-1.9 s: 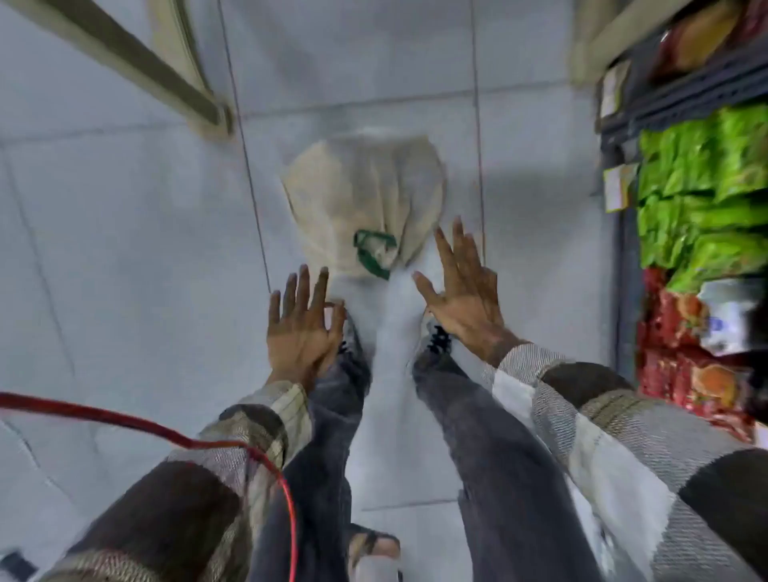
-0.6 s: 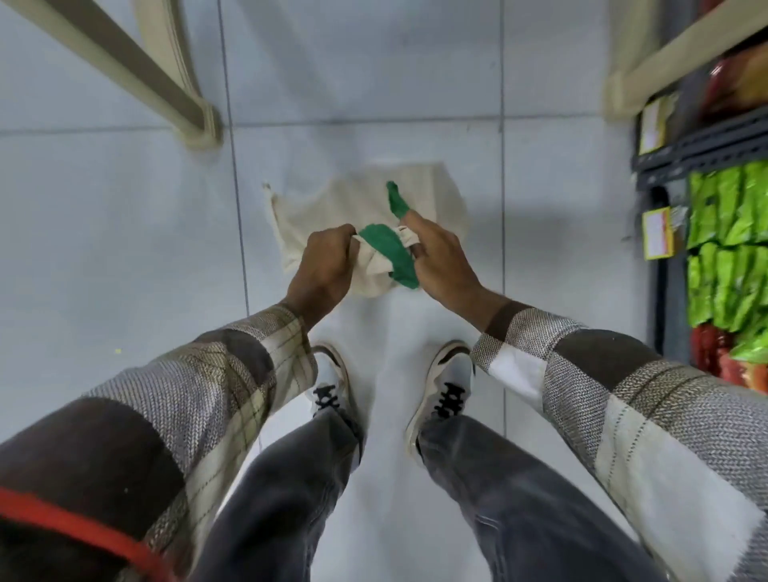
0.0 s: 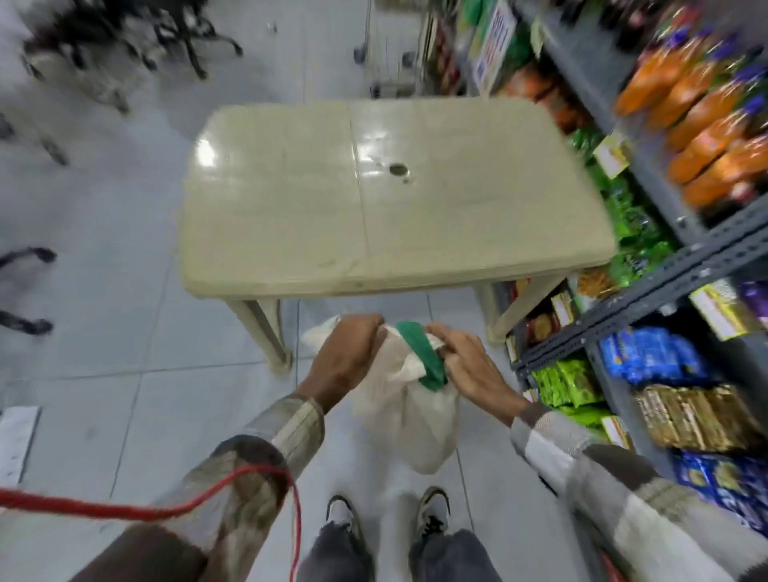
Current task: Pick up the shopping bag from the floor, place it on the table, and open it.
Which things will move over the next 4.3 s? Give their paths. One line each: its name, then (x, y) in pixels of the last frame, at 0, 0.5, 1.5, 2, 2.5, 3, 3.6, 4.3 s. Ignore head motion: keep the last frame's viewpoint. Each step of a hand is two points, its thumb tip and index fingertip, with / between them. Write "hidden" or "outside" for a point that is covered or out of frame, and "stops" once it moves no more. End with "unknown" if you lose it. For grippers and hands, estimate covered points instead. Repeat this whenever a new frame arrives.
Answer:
cream cloth bag with green handles: (402, 390) (421, 212) (446, 56) (415, 118) (401, 146) (401, 145) (397, 163) (404, 130)
left hand: (387, 319)/(380, 336) outside/(370, 46) (402, 21)/(403, 41) (367, 165)/(370, 172) (416, 206)/(403, 209) (408, 211)/(410, 209) (403, 244)/(405, 233) (392, 173)/(391, 178)
right hand: (445, 342)/(420, 329) (513, 63)/(479, 53) (463, 36)/(444, 34) (417, 166)/(401, 163) (431, 213)/(422, 201) (427, 197)/(427, 201) (432, 230)/(417, 216) (429, 193)/(421, 170)

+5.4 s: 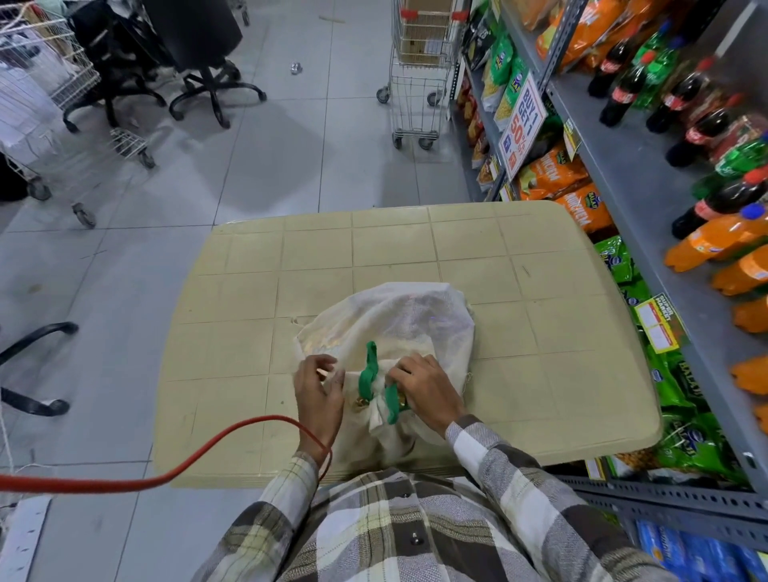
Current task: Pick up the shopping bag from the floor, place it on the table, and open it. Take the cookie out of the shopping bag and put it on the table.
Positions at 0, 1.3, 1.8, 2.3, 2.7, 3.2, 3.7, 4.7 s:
left hand: (343, 372)/(337, 371) (343, 419)/(335, 421) (322, 377)/(322, 377) (222, 374)/(227, 396) (307, 444)/(291, 459) (386, 470)/(384, 462) (385, 420)/(359, 365) (348, 376)/(344, 364)
right hand: (404, 387)/(391, 380) (461, 360)/(441, 344) (460, 350)/(442, 351) (482, 363)/(487, 355) (483, 393)/(460, 385) (410, 449)/(407, 452) (399, 422)/(385, 382) (409, 358)/(395, 326)

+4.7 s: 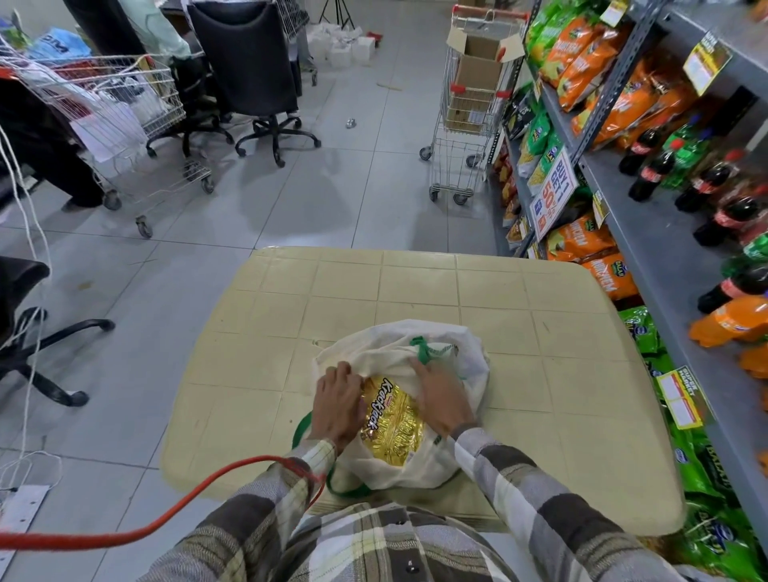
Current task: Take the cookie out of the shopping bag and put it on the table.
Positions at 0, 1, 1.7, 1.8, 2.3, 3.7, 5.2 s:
cream cloth bag with green handles: (402, 396) (398, 400) (382, 384) stops
gold Krack Jack biscuit pack: (390, 420) (403, 415) (404, 401) (405, 407) (422, 409) (618, 408) (556, 411)
left hand: (359, 402)/(357, 389) (385, 377)/(383, 364) (377, 404)/(373, 417) (377, 429)/(374, 431) (394, 414)/(394, 404) (595, 442)/(548, 396) (324, 365)/(329, 352)
right hand: (421, 393)/(411, 359) (414, 461)/(422, 455) (445, 386)/(453, 383) (443, 388)/(451, 383) (472, 397)/(478, 386) (609, 444)/(618, 425) (375, 347)/(368, 328)

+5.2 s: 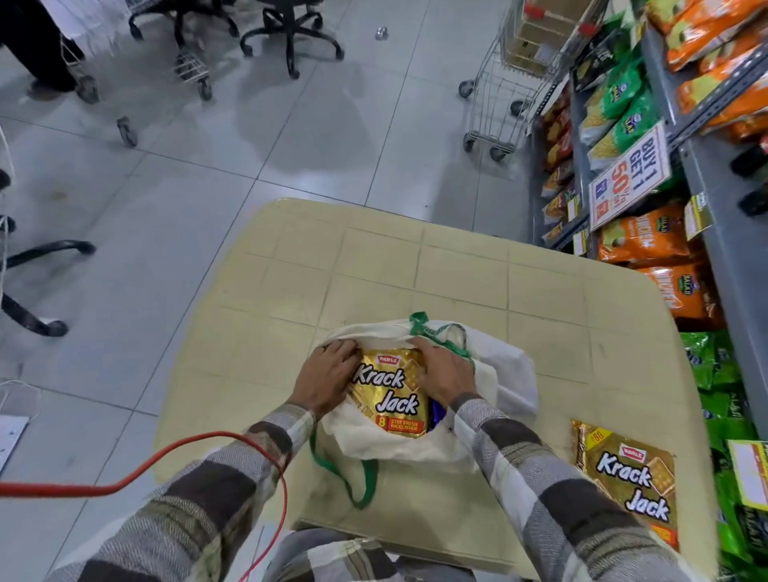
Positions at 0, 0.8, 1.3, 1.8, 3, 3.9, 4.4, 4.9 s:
cream cloth bag with green handles: (414, 394) (421, 396) (426, 396) (426, 396) (426, 396) (426, 396) (432, 407) (438, 408)
gold Krack Jack biscuit pack: (389, 391) (389, 406) (388, 403) (388, 438) (634, 486) (625, 483) (652, 491) (652, 491)
left hand: (352, 376)/(358, 359) (361, 406)/(344, 396) (356, 386)/(348, 398) (366, 435)/(361, 409) (613, 473)/(615, 460) (615, 462)/(600, 447) (442, 431)/(444, 437) (435, 389)/(434, 344)
right hand: (417, 365)/(410, 338) (409, 434)/(423, 421) (416, 391)/(421, 412) (427, 442)/(425, 440) (694, 519)/(677, 510) (681, 525)/(691, 518) (528, 455)/(517, 444) (486, 408)/(498, 363)

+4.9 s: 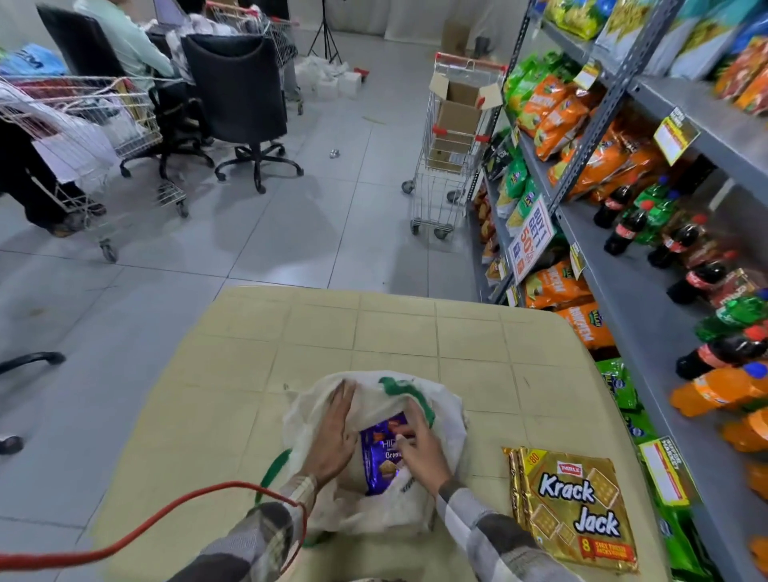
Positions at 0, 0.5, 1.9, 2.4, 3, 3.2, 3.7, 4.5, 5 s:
cream cloth bag with green handles: (372, 450) (372, 439) (389, 431) stops
purple Hide & Seek cookie pack: (384, 452) (398, 435) (404, 425) (413, 427) (418, 427) (418, 431) (388, 481) (220, 482) (206, 488)
left hand: (356, 424)/(353, 384) (386, 440)/(405, 429) (385, 432)/(384, 402) (392, 419)/(394, 408) (383, 418)/(386, 413) (381, 433)/(382, 419) (340, 519)/(345, 484) (174, 537)/(164, 507) (170, 536)/(154, 510)
right hand: (404, 437)/(410, 394) (408, 421)/(407, 403) (431, 434)/(436, 404) (432, 420)/(457, 421) (458, 428)/(459, 421) (456, 436)/(458, 432) (432, 489)/(441, 493) (275, 481)/(267, 473) (260, 491)/(255, 491)

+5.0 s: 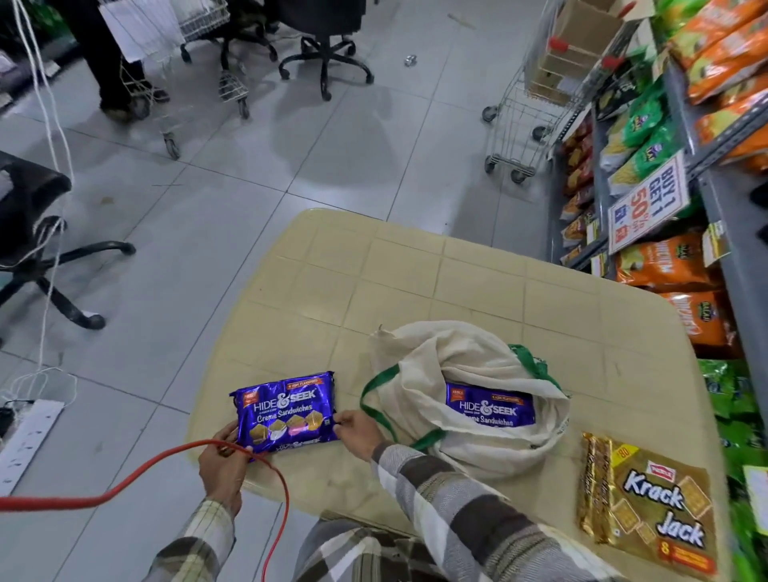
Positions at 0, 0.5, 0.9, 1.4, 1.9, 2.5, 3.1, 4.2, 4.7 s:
purple Hide & Seek cookie pack: (490, 406) (490, 406) (488, 414) (490, 422) (495, 432) (512, 474) (398, 372) (308, 297) (325, 306)
left hand: (256, 452)/(241, 426) (421, 387)/(430, 380) (466, 418)/(455, 403) (474, 435)/(461, 434) (450, 458)/(457, 424) (469, 461)/(457, 468) (350, 395)/(346, 394) (285, 314)/(260, 307) (478, 442)/(491, 432)
right hand: (339, 430)/(333, 427) (502, 404)/(493, 396) (518, 436)/(520, 434) (520, 442)/(519, 435) (528, 432)/(525, 433) (548, 497)/(535, 496) (445, 389)/(434, 372) (350, 325)/(358, 315) (490, 430)/(481, 423)

